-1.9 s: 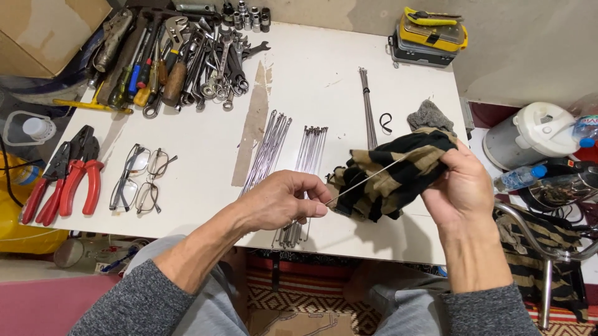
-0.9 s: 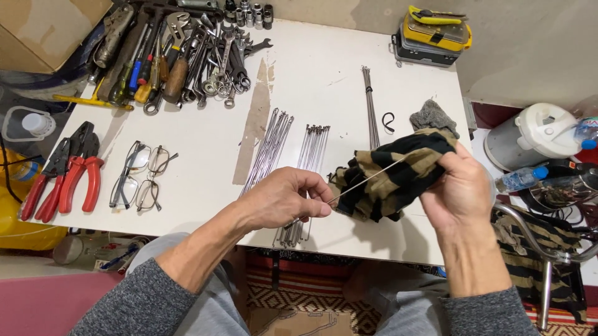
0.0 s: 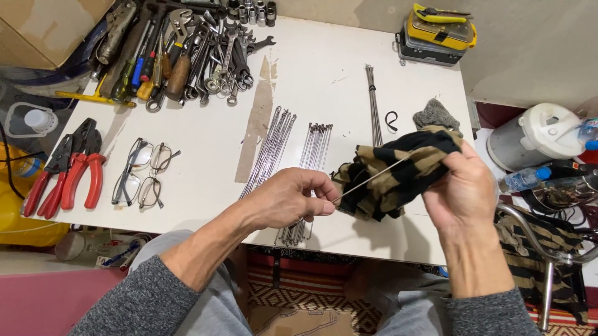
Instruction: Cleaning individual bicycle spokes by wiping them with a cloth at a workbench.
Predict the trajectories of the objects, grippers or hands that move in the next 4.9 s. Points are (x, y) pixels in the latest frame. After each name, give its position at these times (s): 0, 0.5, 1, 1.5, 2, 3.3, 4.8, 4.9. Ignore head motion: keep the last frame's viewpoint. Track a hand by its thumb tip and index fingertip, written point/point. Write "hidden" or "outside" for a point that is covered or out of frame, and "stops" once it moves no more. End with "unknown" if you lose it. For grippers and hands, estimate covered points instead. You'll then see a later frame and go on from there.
black and tan striped cloth: (394, 174) (370, 187) (362, 187) (352, 177) (377, 181) (381, 177) (374, 185) (366, 192)
silver bicycle spoke: (385, 171) (407, 143) (369, 190) (348, 204) (347, 164) (368, 181) (372, 173) (371, 173)
left hand: (332, 209)/(333, 208) (334, 193)/(334, 182) (347, 170)/(352, 203) (349, 202)/(354, 212) (341, 192)/(348, 192) (338, 208)/(344, 208) (336, 211)/(332, 202) (337, 209)/(334, 199)
right hand: (430, 150)/(431, 130) (376, 172)/(376, 159) (368, 184)/(361, 176) (355, 188)/(357, 187) (383, 170)/(381, 156) (405, 153)/(407, 143) (385, 161)/(391, 158) (370, 171)/(376, 169)

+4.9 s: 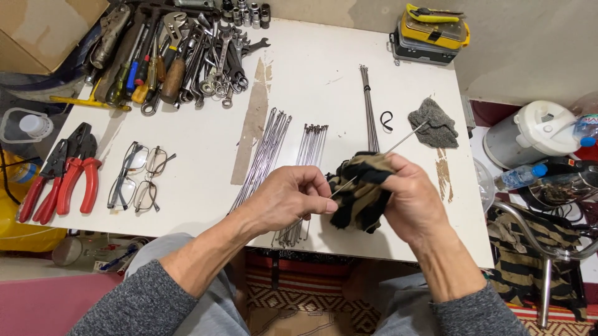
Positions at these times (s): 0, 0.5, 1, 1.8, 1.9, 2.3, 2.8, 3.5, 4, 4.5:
black and tan striped cloth: (361, 190) (380, 179) (378, 180) (373, 179) (372, 179) (373, 180) (375, 181) (367, 186) (383, 181) (365, 188)
silver bicycle spoke: (365, 172) (356, 191) (356, 187) (354, 183) (353, 185) (352, 196) (354, 192) (355, 187) (362, 194) (367, 173)
left hand: (332, 208)/(329, 198) (322, 216)/(330, 224) (325, 220)/(320, 213) (328, 221)/(323, 214) (329, 220)/(323, 213) (336, 226)/(331, 222) (330, 221)/(329, 219) (335, 214)/(332, 218) (331, 223)/(334, 221) (335, 207)/(337, 204)
right hand: (364, 169)/(370, 168) (407, 150)/(411, 147) (406, 148)/(409, 138) (410, 146)/(407, 143) (410, 145)/(405, 143) (415, 142)/(408, 143) (420, 144)/(415, 144) (394, 151)/(395, 152) (432, 145)/(432, 148) (384, 154)/(385, 159)

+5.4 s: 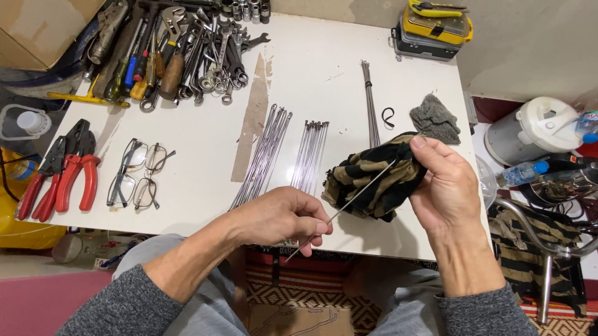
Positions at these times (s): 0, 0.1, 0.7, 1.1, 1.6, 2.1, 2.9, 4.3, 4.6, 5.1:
black and tan striped cloth: (377, 177) (377, 178) (376, 178) (358, 187) (373, 180) (375, 181) (381, 177) (376, 174) (371, 176) (330, 187)
silver bicycle spoke: (350, 202) (350, 200) (352, 199) (351, 179) (316, 177) (317, 179) (317, 179) (317, 179) (317, 179) hidden
silver bicycle spoke: hidden hidden hidden hidden hidden hidden hidden (254, 156) (278, 146) (326, 152)
left hand: (323, 229)/(327, 236) (323, 228)/(326, 231) (328, 224)/(332, 231) (329, 212)/(328, 205) (311, 209)/(306, 203) (304, 206)/(293, 201) (284, 182)/(267, 185) (238, 178)/(241, 184) (264, 179)/(265, 179) (301, 201)/(305, 197)
right hand: (421, 140)/(413, 142) (419, 140)/(413, 142) (421, 138)/(415, 141) (372, 153)/(370, 157) (411, 142)/(408, 143) (412, 142)/(411, 142) (424, 136)/(425, 136) (420, 133)/(419, 134) (408, 138)/(407, 138) (339, 161)/(336, 154)

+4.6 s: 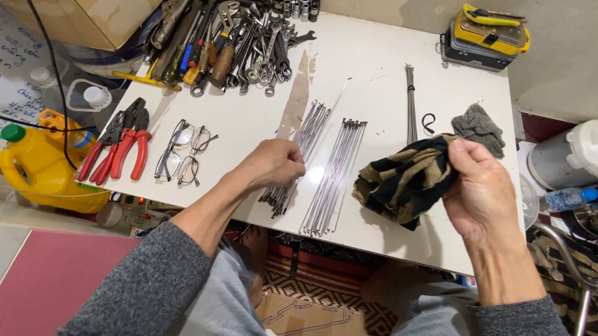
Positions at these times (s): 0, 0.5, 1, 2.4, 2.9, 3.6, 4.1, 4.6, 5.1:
black and tan striped cloth: (407, 180) (366, 186) (372, 191) (409, 157) (399, 168) (402, 179) (420, 167) (403, 175) (416, 170)
silver bicycle spoke: (317, 141) (367, 151) (376, 167) (397, 171) (391, 174) (408, 165) (414, 180) (400, 164) (407, 178)
left hand: (300, 172)/(301, 172) (337, 196)/(340, 193) (347, 211)/(359, 200) (378, 188)/(380, 189) (369, 193)/(374, 195) (389, 192)/(387, 187) (390, 199)/(393, 199) (390, 185)/(387, 182) (393, 195)/(395, 195)
right hand: (452, 146)/(451, 146) (379, 161)/(376, 154) (374, 172)/(381, 160) (456, 120)/(451, 127) (443, 125)/(443, 136) (426, 148)/(422, 151) (477, 138)/(474, 143) (422, 145)/(421, 150) (458, 139)/(456, 146)

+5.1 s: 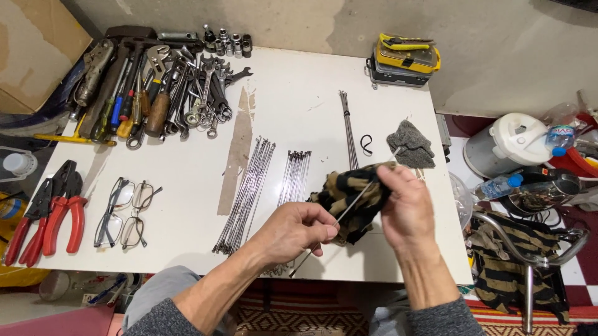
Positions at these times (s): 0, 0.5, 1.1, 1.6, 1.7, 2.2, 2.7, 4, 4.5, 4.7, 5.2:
black and tan striped cloth: (353, 201) (348, 204) (358, 195) (342, 207) (341, 209) (356, 197) (343, 209) (353, 196) (342, 203) (339, 209) (353, 196)
silver bicycle spoke: (346, 211) (344, 205) (351, 223) (341, 207) (338, 204) (346, 221) (339, 203) (350, 230) (342, 213) (334, 208) (348, 231)
left hand: (334, 230)/(337, 228) (334, 230)/(331, 222) (340, 247)/(342, 243) (335, 232)/(329, 227) (334, 227)/(334, 224) (340, 242)/(340, 236) (335, 227)/(335, 223) (340, 247)/(344, 248) (338, 240)/(331, 231) (337, 231)/(331, 224) (340, 247)/(350, 249)
right hand: (384, 169)/(383, 176) (364, 173)/(364, 180) (405, 163)/(405, 166) (360, 176)/(359, 180) (349, 187)/(349, 189) (399, 165)/(397, 168) (351, 182)/(350, 184) (398, 164)/(398, 168) (368, 172)/(366, 176) (343, 187)/(344, 192) (397, 164)/(396, 169)

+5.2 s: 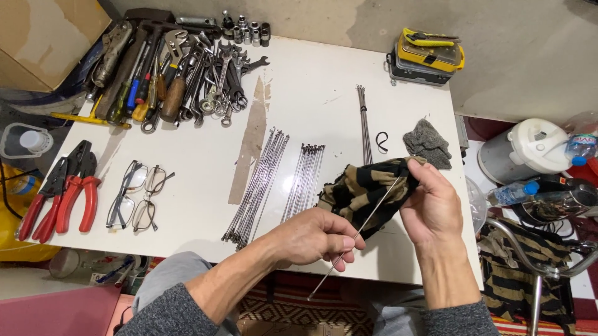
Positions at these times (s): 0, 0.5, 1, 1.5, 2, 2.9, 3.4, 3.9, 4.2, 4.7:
black and tan striped cloth: (368, 193) (353, 208) (374, 194) (355, 207) (354, 217) (357, 204) (377, 193) (377, 194) (377, 194) (358, 203)
silver bicycle spoke: (362, 228) (351, 197) (363, 223) (355, 197) (365, 214) (381, 170) (377, 200) (370, 207) (371, 220) (368, 193)
left hand: (353, 243)/(363, 247) (350, 218)/(351, 213) (356, 239)/(358, 237) (348, 214)/(356, 218) (342, 190)/(353, 171) (348, 206)/(348, 199) (349, 225)/(356, 227) (347, 237)/(343, 230) (354, 245)/(355, 244) (349, 223)/(360, 225)
right hand: (415, 163)/(415, 168) (359, 189)/(360, 190) (424, 163)/(422, 166) (360, 190)/(358, 191) (362, 199)/(358, 202) (375, 182)/(363, 174) (434, 163)/(427, 163) (435, 160)/(432, 165) (433, 161)/(432, 166) (385, 174)/(380, 175)

